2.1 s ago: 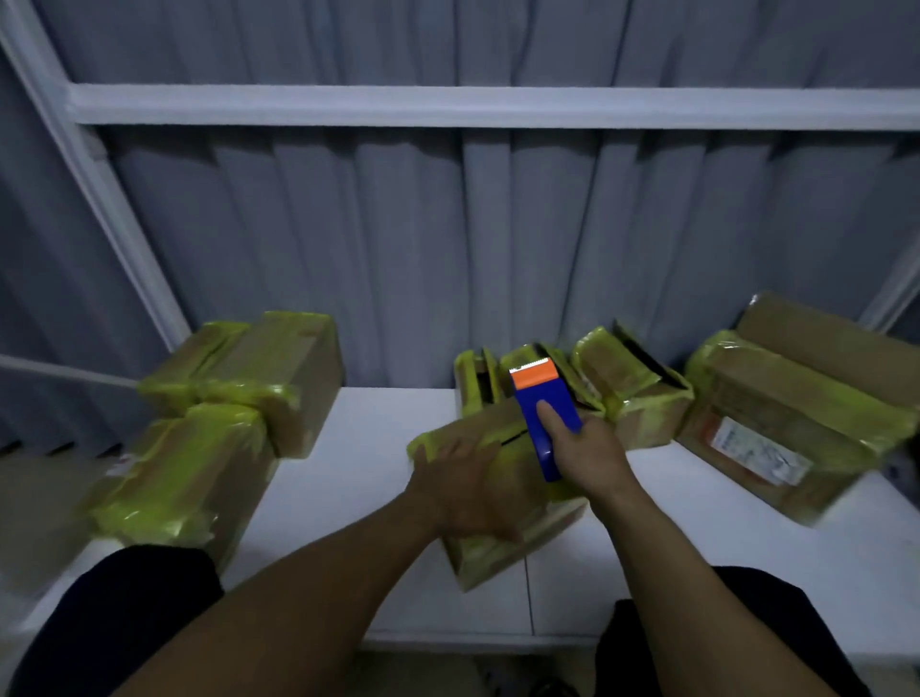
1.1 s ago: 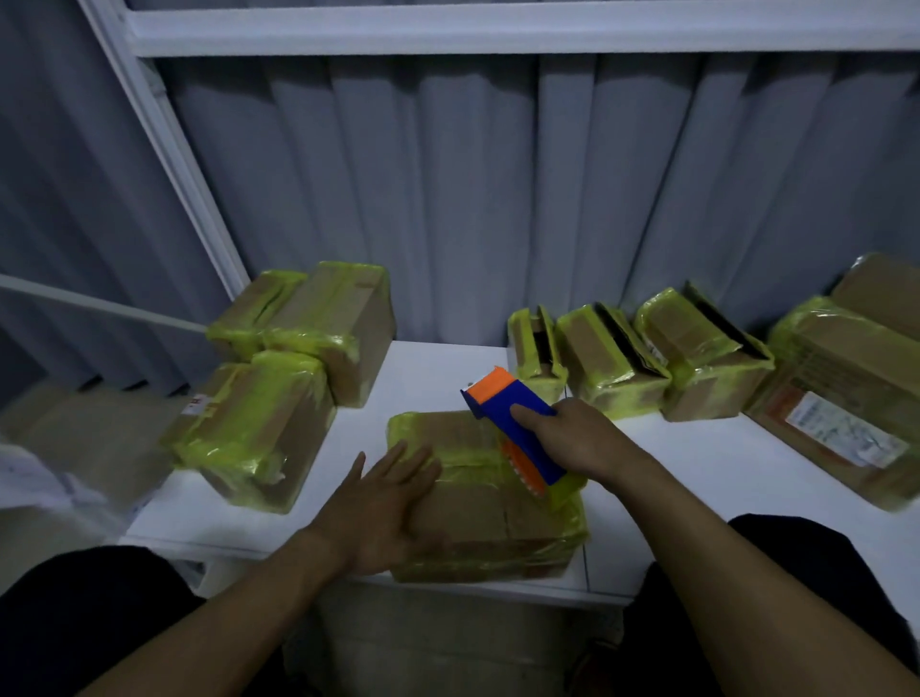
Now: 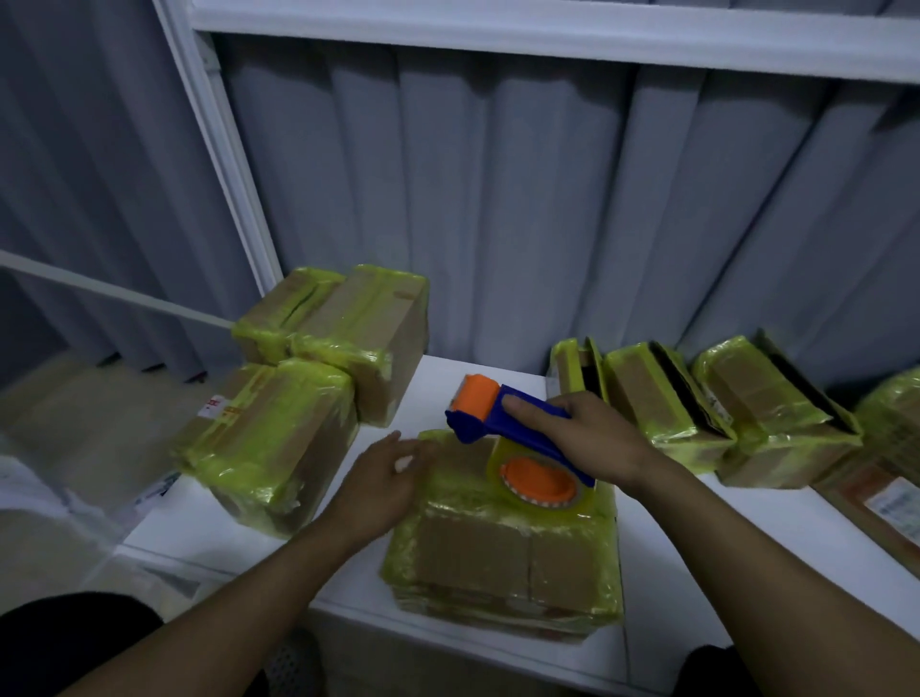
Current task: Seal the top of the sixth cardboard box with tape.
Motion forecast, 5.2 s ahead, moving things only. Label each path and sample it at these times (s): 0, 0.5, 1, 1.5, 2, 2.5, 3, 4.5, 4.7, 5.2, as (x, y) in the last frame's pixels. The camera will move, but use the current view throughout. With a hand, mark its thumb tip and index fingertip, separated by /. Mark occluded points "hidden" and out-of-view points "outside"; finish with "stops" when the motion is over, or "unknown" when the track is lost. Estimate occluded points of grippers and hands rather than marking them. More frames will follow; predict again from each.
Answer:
blue and orange tape dispenser: (523, 438) (525, 443) (510, 463) (503, 466) (498, 489) (494, 489) (490, 494) (531, 498) (495, 489) (471, 481)
cardboard box with yellow tape: (505, 532) (505, 532) (505, 532) (505, 532) (505, 532) (505, 532) (505, 532) (513, 538) (477, 531) (454, 521)
left hand: (433, 439)/(445, 439) (436, 417)/(452, 433) (425, 442)/(423, 453) (353, 441)/(344, 453) (362, 481)/(359, 496) (405, 518)/(412, 520) (415, 473)/(418, 479) (417, 508)/(429, 477) (386, 498)/(399, 466) (423, 553)/(403, 457)
right hand: (508, 397)/(548, 443) (519, 411)/(548, 454) (501, 425)/(543, 475) (490, 436)/(539, 471) (468, 462)/(520, 477) (467, 460)/(522, 477) (460, 463)/(515, 468) (506, 480)/(548, 491) (469, 472)/(511, 483) (446, 460)/(492, 473)

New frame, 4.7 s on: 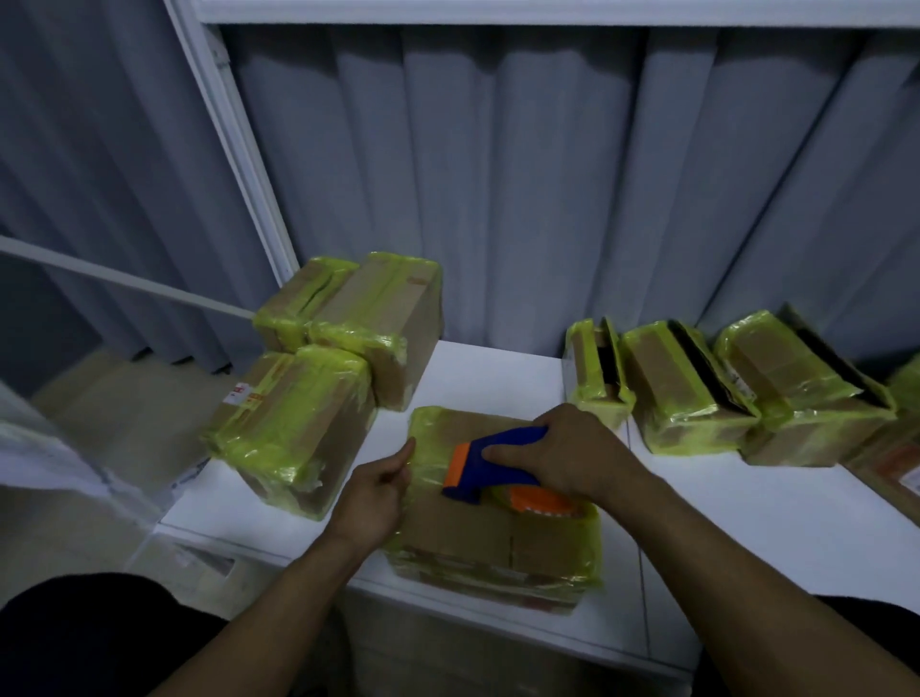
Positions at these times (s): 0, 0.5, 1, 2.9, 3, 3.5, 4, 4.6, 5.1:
blue and orange tape dispenser: (509, 466) (486, 459) (526, 465) (525, 461) (528, 461) (569, 475) (546, 474) (586, 484) (597, 490)
cardboard box with yellow tape: (494, 510) (467, 499) (473, 506) (447, 483) (449, 482) (456, 486) (442, 475) (450, 472) (451, 470)
left hand: (404, 477)/(416, 447) (439, 527)/(419, 437) (441, 529)/(423, 440) (478, 511)/(458, 434) (478, 514)/(458, 439) (484, 514)/(466, 441) (508, 533)/(478, 440) (514, 526)/(487, 435) (527, 520)/(507, 442)
right hand: (483, 449)/(526, 460) (460, 438)/(506, 451) (496, 444)/(548, 457) (517, 428)/(547, 461) (515, 432)/(542, 454) (559, 438)/(604, 472) (541, 452)/(575, 484) (572, 456)/(619, 497) (597, 466)/(603, 485)

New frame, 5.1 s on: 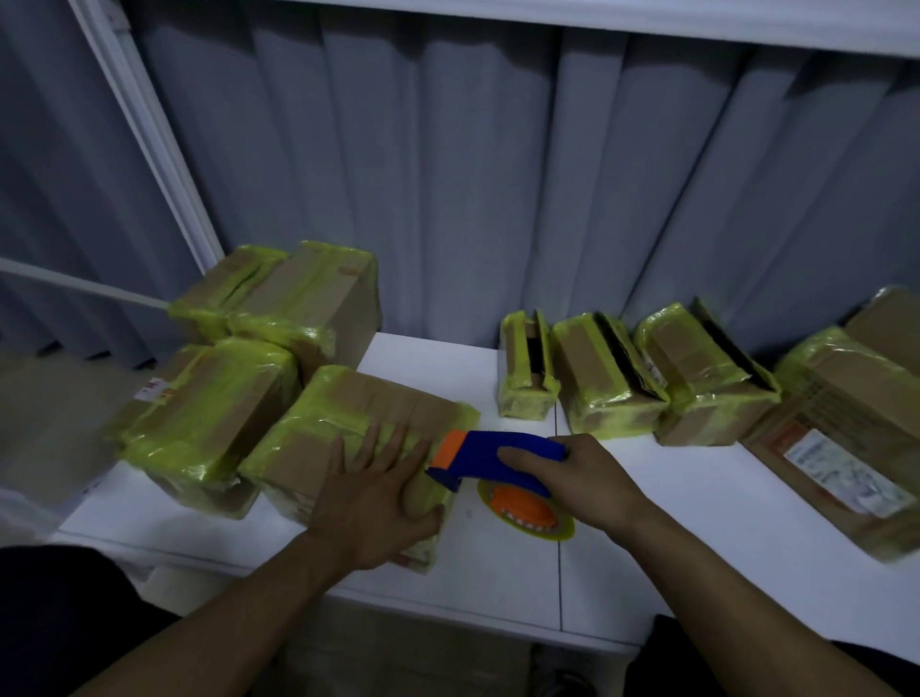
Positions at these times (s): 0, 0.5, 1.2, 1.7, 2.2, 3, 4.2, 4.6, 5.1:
blue and orange tape dispenser: (503, 473) (524, 491) (540, 511) (571, 538) (530, 522) (509, 512) (518, 566) (473, 570) (445, 561)
cardboard box with yellow tape: (364, 460) (369, 455) (375, 453) (378, 449) (377, 449) (382, 444) (412, 458) (430, 434) (430, 434)
left hand: (440, 506)/(426, 431) (438, 503)/(443, 435) (446, 517)/(455, 442) (452, 510)/(455, 436) (471, 472)/(466, 441) (446, 467)/(465, 440) (397, 570)/(379, 471) (367, 543)/(371, 476) (372, 496)/(394, 516)
right hand: (502, 450)/(511, 469) (522, 472)/(537, 494) (520, 492)/(548, 525) (552, 513)/(581, 547) (495, 506)/(542, 523) (471, 501)/(530, 503) (513, 570)/(544, 587) (466, 572)/(504, 584) (450, 577)/(476, 580)

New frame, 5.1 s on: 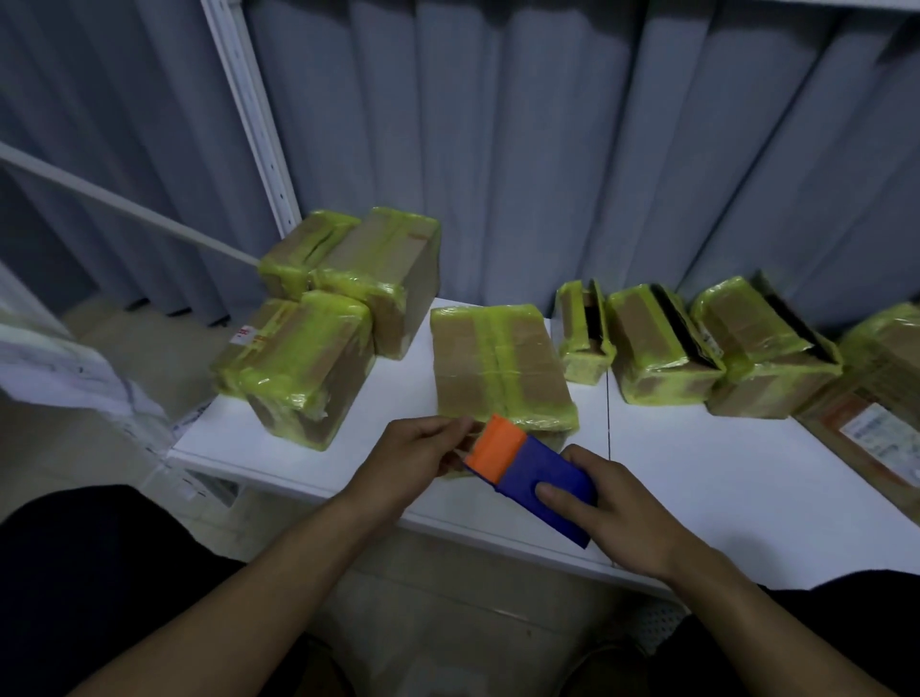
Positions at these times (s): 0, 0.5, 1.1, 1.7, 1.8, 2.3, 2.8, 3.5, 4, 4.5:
blue and orange tape dispenser: (529, 476) (525, 471) (522, 470) (526, 467) (523, 471) (534, 466) (520, 452) (510, 430) (513, 431) (519, 430)
left hand: (467, 417)/(484, 436) (469, 422)/(480, 436) (464, 424)/(478, 433) (444, 395)/(471, 428) (463, 416)/(474, 432) (416, 401)/(419, 403) (405, 404)/(407, 406) (422, 410)/(432, 419) (438, 408)/(450, 430) (444, 426)/(452, 392)
right hand: (537, 486)/(554, 495) (534, 482)/(538, 484) (533, 476)/(526, 473) (536, 473)/(531, 472) (537, 474)/(533, 474) (536, 471)/(544, 469) (501, 471)/(549, 460) (476, 442)/(536, 421) stops

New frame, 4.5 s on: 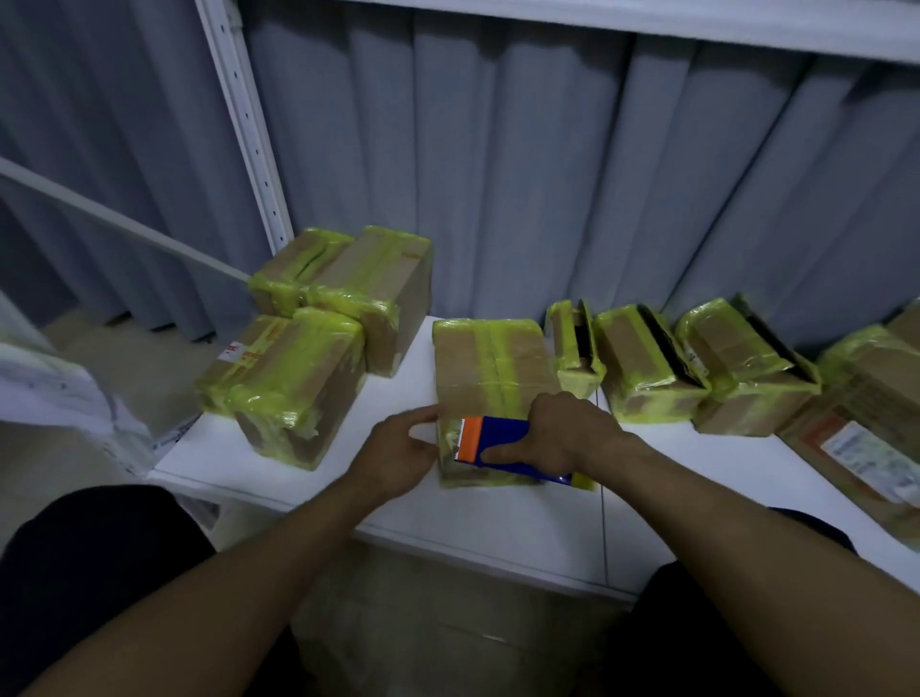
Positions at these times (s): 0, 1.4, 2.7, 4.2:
blue and orange tape dispenser: (515, 448) (543, 452) (531, 455) (544, 471)
cardboard box with yellow tape: (496, 398) (493, 399) (483, 403) (471, 408)
left hand: (439, 445)/(447, 411) (435, 457)/(440, 428) (446, 459)/(454, 438) (452, 464)/(463, 448)
right hand: (478, 457)/(531, 437) (518, 459)/(567, 435) (500, 465)/(555, 438) (513, 481)/(565, 463)

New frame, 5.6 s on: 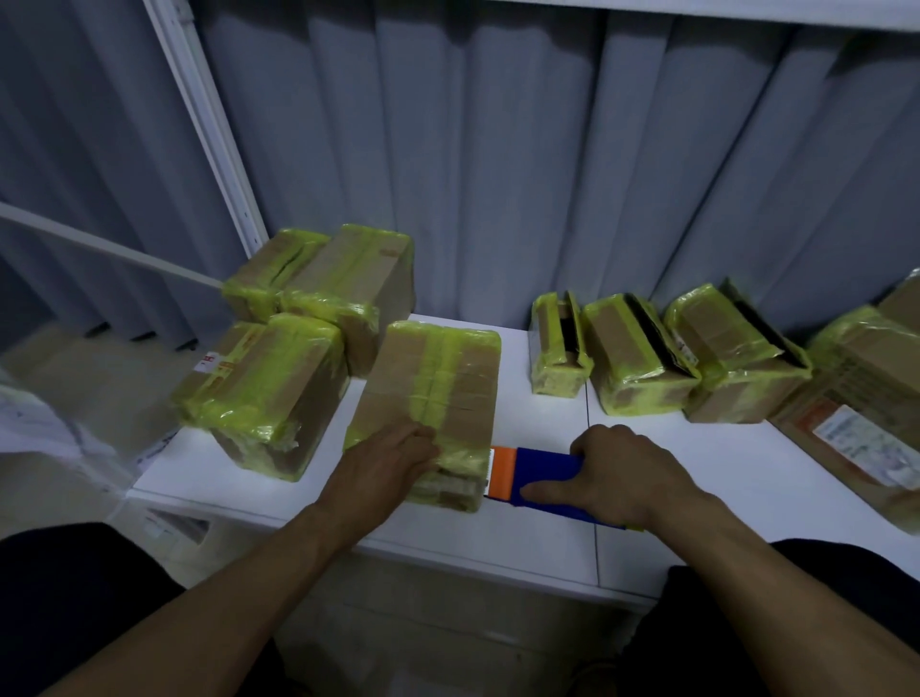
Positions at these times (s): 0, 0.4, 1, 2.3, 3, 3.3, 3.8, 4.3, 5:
blue and orange tape dispenser: (551, 481) (541, 482) (539, 484) (581, 511) (545, 500) (516, 491) (509, 490) (521, 485) (556, 436)
cardboard box with yellow tape: (427, 411) (430, 413) (428, 409) (424, 408) (425, 407) (424, 402) (424, 399) (426, 404) (452, 449)
left hand: (431, 461)/(435, 456) (438, 475)/(439, 451) (451, 488)/(465, 460) (430, 464)/(436, 459) (462, 471)/(436, 462) (462, 477)/(440, 463) (457, 490)/(445, 467) (467, 475)/(437, 446) (363, 456)/(401, 430)
right hand: (520, 493)/(573, 469) (509, 492)/(562, 467) (505, 493)/(555, 468) (556, 514)/(603, 523) (512, 503)/(566, 491) (484, 493)/(537, 482) (482, 492)/(539, 492) (487, 481)/(540, 474) (545, 437)/(597, 469)

